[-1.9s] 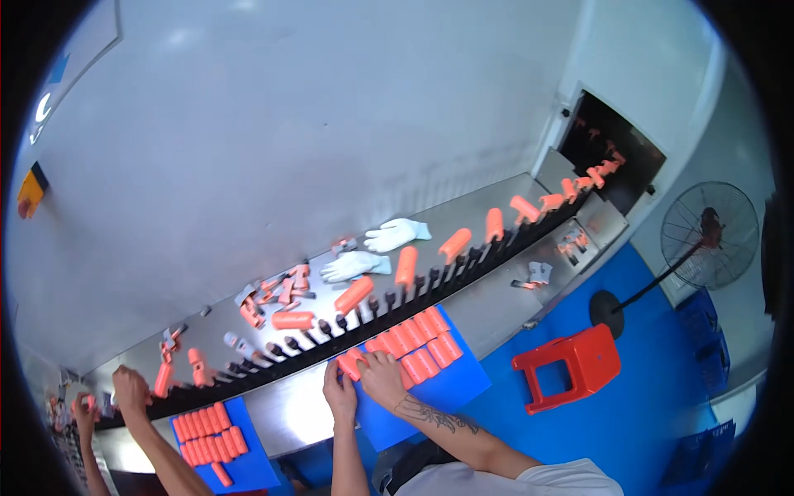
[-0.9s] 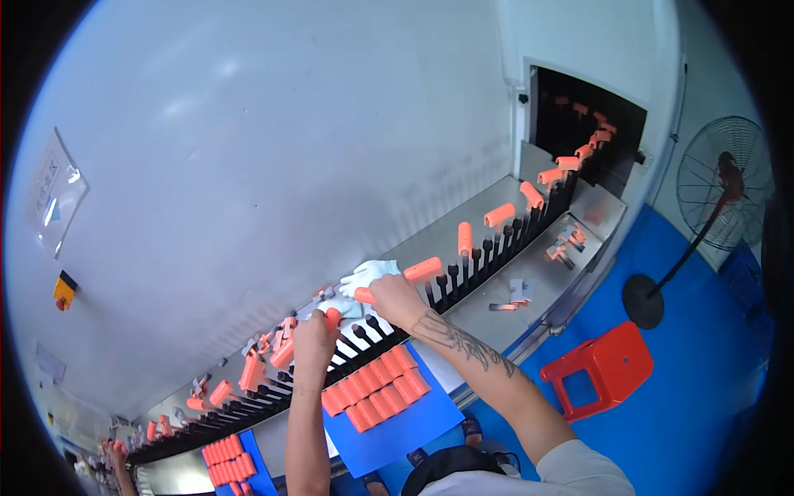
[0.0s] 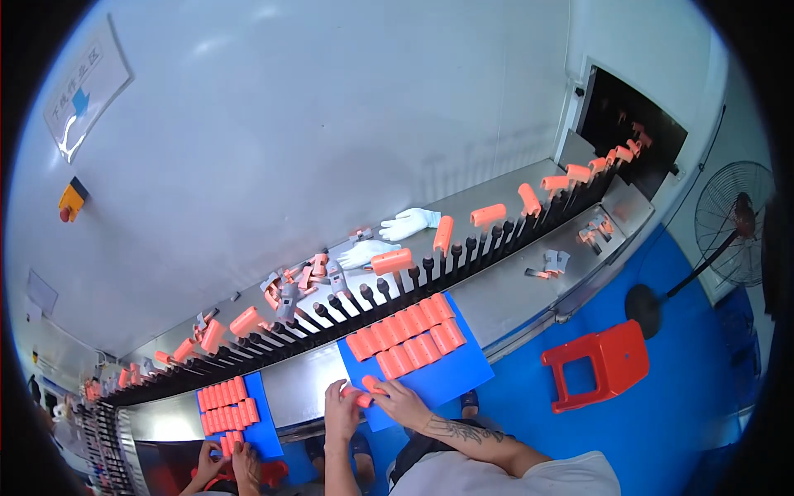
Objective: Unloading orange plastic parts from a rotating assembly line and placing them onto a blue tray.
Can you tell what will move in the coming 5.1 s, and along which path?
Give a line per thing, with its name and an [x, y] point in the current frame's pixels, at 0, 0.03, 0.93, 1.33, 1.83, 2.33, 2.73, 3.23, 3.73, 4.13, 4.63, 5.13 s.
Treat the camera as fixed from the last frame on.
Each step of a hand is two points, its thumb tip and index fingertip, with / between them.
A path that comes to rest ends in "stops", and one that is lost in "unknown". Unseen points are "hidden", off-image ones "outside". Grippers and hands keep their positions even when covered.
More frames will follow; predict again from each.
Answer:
orange plastic shell: [357, 397] [354, 394] [368, 373] stops
orange plastic shell: [373, 386] [371, 387] [380, 373] stops
orange plastic shell: hidden hidden [449, 239] [423, 256] [301, 312] [458, 366] stops
orange plastic shell: hidden hidden [492, 215] [460, 226] [427, 248] [474, 357] stops
orange plastic shell: hidden hidden hidden hidden hidden hidden hidden [387, 240] [312, 265] [429, 401] [434, 378] [428, 378]
orange plastic shell: hidden hidden hidden hidden hidden hidden [510, 212] [456, 237] [411, 218] [453, 383] [450, 371] [441, 372]
orange plastic shell: hidden hidden hidden hidden hidden hidden hidden hidden hidden hidden [507, 205] [469, 220]
orange plastic shell: hidden hidden hidden hidden hidden hidden hidden hidden hidden hidden [545, 191] [515, 200]
left hand: [355, 406]/[359, 394] [354, 404]/[359, 392] [392, 358]/[398, 344] [430, 262]/[427, 253] [347, 320]/[343, 307] [464, 374]/[469, 360] [487, 373]/[482, 357] [429, 263]/[433, 247] [330, 273]/[327, 269] [442, 400]/[451, 386] [461, 391]/[459, 376] [495, 263]/[503, 237]
right hand: [379, 405]/[375, 396] [376, 407]/[372, 397] [491, 274]/[489, 260] [476, 238]/[478, 229] [451, 265]/[443, 254] [486, 362]/[492, 349] [506, 347]/[507, 340] [477, 234]/[479, 234] [420, 232]/[420, 222] [470, 386]/[469, 372] [474, 384]/[468, 372] [511, 213]/[513, 197]

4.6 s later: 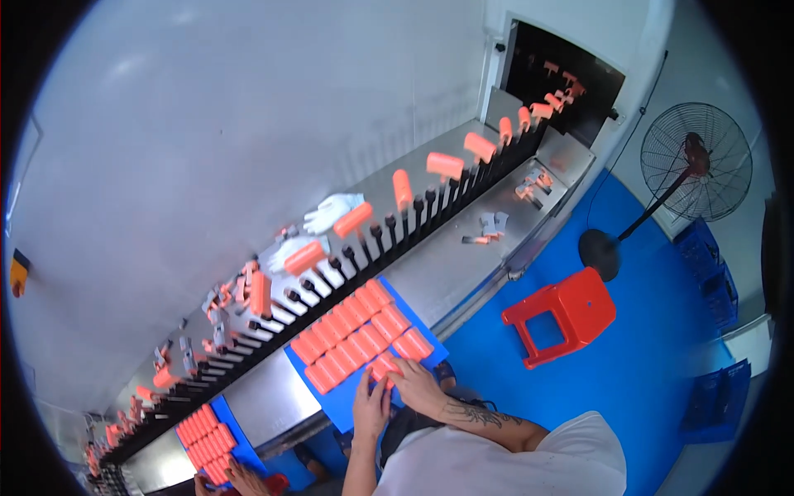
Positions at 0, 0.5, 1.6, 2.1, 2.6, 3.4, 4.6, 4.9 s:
orange plastic shell: [402, 188] [352, 219] [338, 417] [340, 393] [349, 393] stops
orange plastic shell: [444, 165] [401, 186] [356, 394] [351, 385] [359, 384] stops
orange plastic shell: hidden hidden hidden hidden hidden [250, 276] [286, 449] [291, 431]
orange plastic shell: hidden hidden hidden hidden hidden [358, 202] [235, 378] [304, 418]
left hand: [388, 393]/[382, 379] [379, 267]/[380, 238] [326, 430]/[325, 417] [337, 411]/[325, 400] [357, 406]/[342, 397] [261, 284]/[259, 282] [287, 459]/[277, 449] [289, 441]/[286, 430]
right hand: [399, 385]/[391, 373] [387, 207]/[388, 188] [347, 411]/[339, 398] [350, 411]/[342, 405] [403, 355]/[395, 342] [344, 208]/[343, 211] [221, 390]/[216, 372] [308, 432]/[300, 423]

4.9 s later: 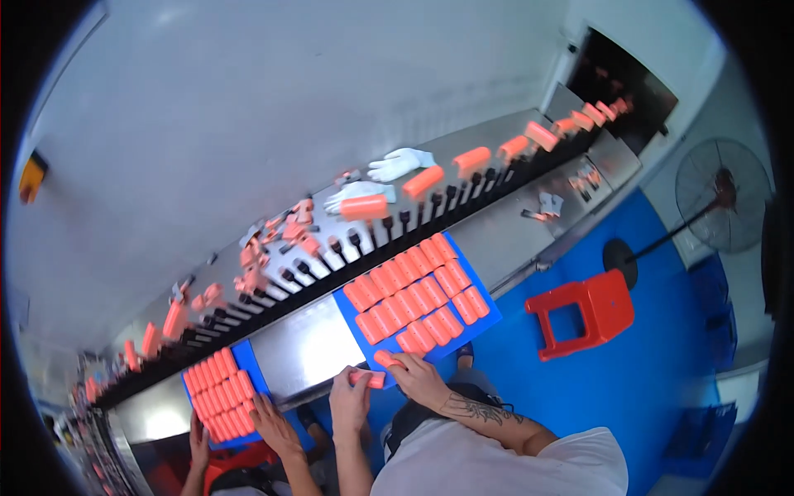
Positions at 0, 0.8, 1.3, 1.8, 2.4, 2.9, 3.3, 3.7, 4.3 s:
blue tray: [417, 308] [417, 313] [455, 309] [503, 370] outside outside outside outside outside
orange plastic shell: [355, 298] [355, 298] [406, 309] [493, 424] outside outside hidden hidden hidden
orange plastic shell: [367, 290] [367, 290] [418, 300] [497, 409] outside outside hidden hidden hidden
orange plastic shell: [368, 329] [368, 329] [426, 336] [523, 429] outside outside hidden hidden hidden
orange plastic shell: [382, 321] [382, 321] [438, 327] [527, 416] outside outside hidden hidden hidden
orange plastic shell: [464, 309] [464, 309] [508, 301] [557, 345] outside outside outside outside outside
orange plastic shell: [476, 301] [476, 301] [517, 292] [558, 330] outside outside outside outside outside
orange plastic shell: [437, 329] [437, 329] [489, 324] [551, 373] outside outside outside outside outside
orange plastic shell: [449, 322] [449, 322] [498, 314] [554, 360] outside outside outside outside outside
orange plastic shell: [411, 345] [411, 345] [470, 343] [544, 401] outside outside outside outside outside
orange plastic shell: [422, 336] [422, 336] [478, 332] [546, 388] outside outside outside outside outside
orange plastic shell: [367, 378] [395, 360] [465, 361] [561, 432] outside outside outside outside outside
orange plastic shell: [388, 361] [411, 354] [477, 353] [564, 418] outside outside outside outside outside
left hand: [365, 390]/[366, 375] [376, 378]/[368, 369] [469, 377]/[451, 364] [564, 441]/[548, 444] outside outside outside outside outside
right hand: [397, 378]/[390, 365] [488, 331]/[491, 318] [540, 277]/[528, 282] [583, 329]/[572, 335] outside outside outside outside outside

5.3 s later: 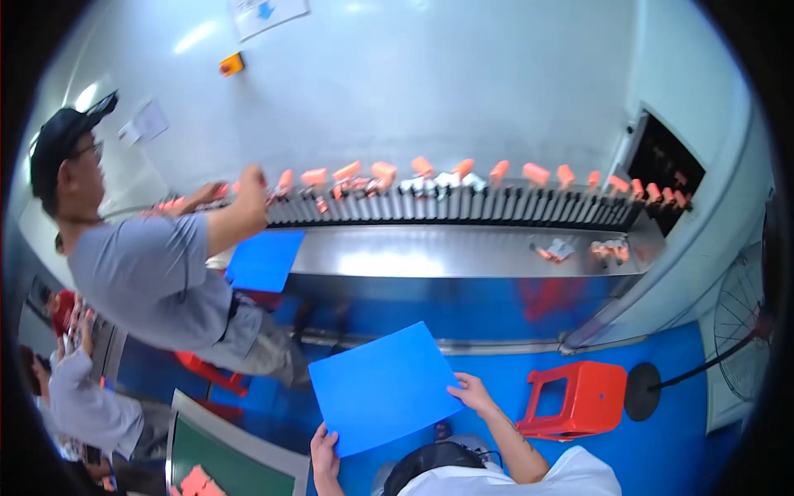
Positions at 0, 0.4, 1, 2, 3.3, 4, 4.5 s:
blue tray: [383, 388] [424, 301] [384, 250] stops
orange plastic shell: hidden hidden hidden [343, 163] [412, 216] stops
orange plastic shell: hidden hidden hidden [441, 163] [422, 217] stops
orange plastic shell: hidden hidden hidden hidden [410, 120] [344, 157] [402, 227]
orange plastic shell: hidden hidden hidden hidden [459, 145] [424, 171] [421, 238]
left hand: [337, 435]/[332, 421] [372, 317]/[372, 305] [319, 233]/[314, 228] [341, 135]/[342, 134] [403, 127]/[401, 128] [342, 148]/[344, 142] [393, 210]/[393, 200]
right hand: [445, 391]/[446, 378] [477, 319]/[485, 311] [410, 232]/[429, 232] [412, 132]/[417, 130] [441, 115]/[437, 110] [397, 138]/[404, 134] [407, 206]/[412, 200]

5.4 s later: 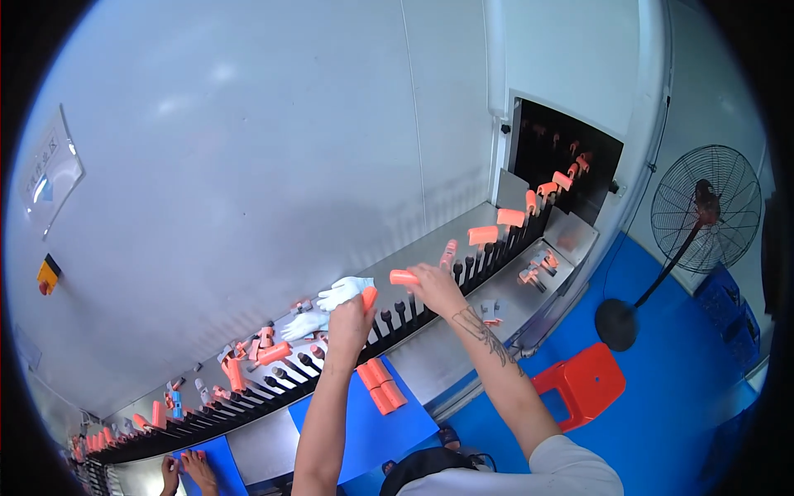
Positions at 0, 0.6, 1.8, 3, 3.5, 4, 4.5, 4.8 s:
orange plastic shell: [367, 300] [341, 419] hidden [346, 377] stops
orange plastic shell: [404, 278] [361, 393] hidden [356, 371] stops
orange plastic shell: hidden hidden [366, 292] [319, 407] [324, 389] stops
orange plastic shell: hidden hidden [408, 263] [336, 408] [335, 383] stops
orange plastic shell: hidden hidden hidden hidden [370, 285] [343, 317] [252, 328] [307, 438]
orange plastic shell: hidden hidden hidden hidden [411, 261] [371, 295] [324, 286] [328, 419]
left hand: [373, 310]/[360, 306] [330, 423]/[329, 410] [361, 355]/[358, 345] [312, 415]/[300, 404] [320, 406]/[303, 393] [342, 321]/[327, 308] [259, 343]/[253, 345] [296, 438]/[298, 427]
right hand: [408, 285]/[412, 270] [356, 395]/[352, 384] [407, 285]/[413, 277] [330, 423]/[320, 411] [346, 389]/[346, 374] [365, 301]/[370, 288] [315, 311]/[325, 303] [325, 423]/[320, 408]

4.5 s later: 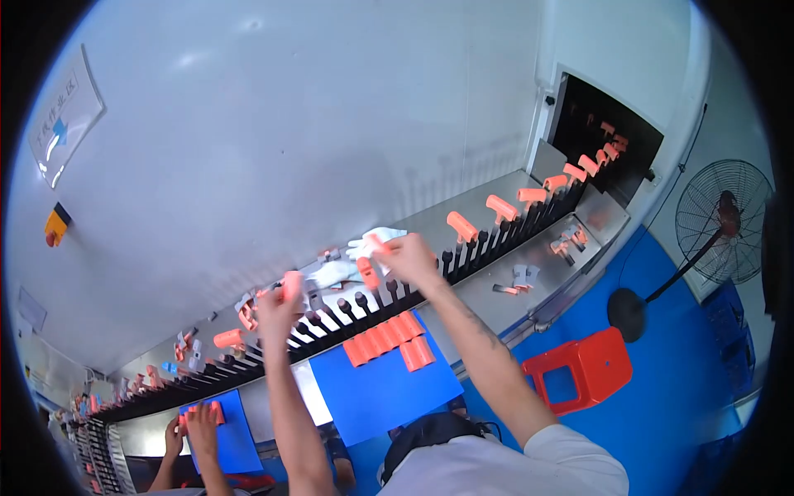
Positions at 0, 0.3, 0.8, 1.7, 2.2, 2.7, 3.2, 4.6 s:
orange plastic shell: [292, 288] [341, 412] [326, 376] [334, 370] stops
orange plastic shell: [377, 246] [367, 392] [338, 370] [344, 367] stops
orange plastic shell: hidden hidden hidden [390, 274] [306, 324] [329, 405] [319, 376] [319, 376]
orange plastic shell: hidden hidden hidden [433, 249] [396, 266] [376, 402] [393, 377] [405, 370]
left hand: [306, 302]/[297, 304] [332, 411]/[335, 399] [321, 388]/[308, 375] [389, 302]/[389, 273] [317, 327]/[314, 321] [312, 411]/[314, 398] [311, 390]/[300, 374] [311, 324]/[298, 326]
right hand: [375, 268]/[384, 261] [367, 394]/[363, 378] [333, 391]/[325, 378] [442, 256]/[445, 234] [394, 273]/[398, 265] [365, 409]/[363, 400] [386, 387]/[385, 380] [353, 309]/[361, 298]

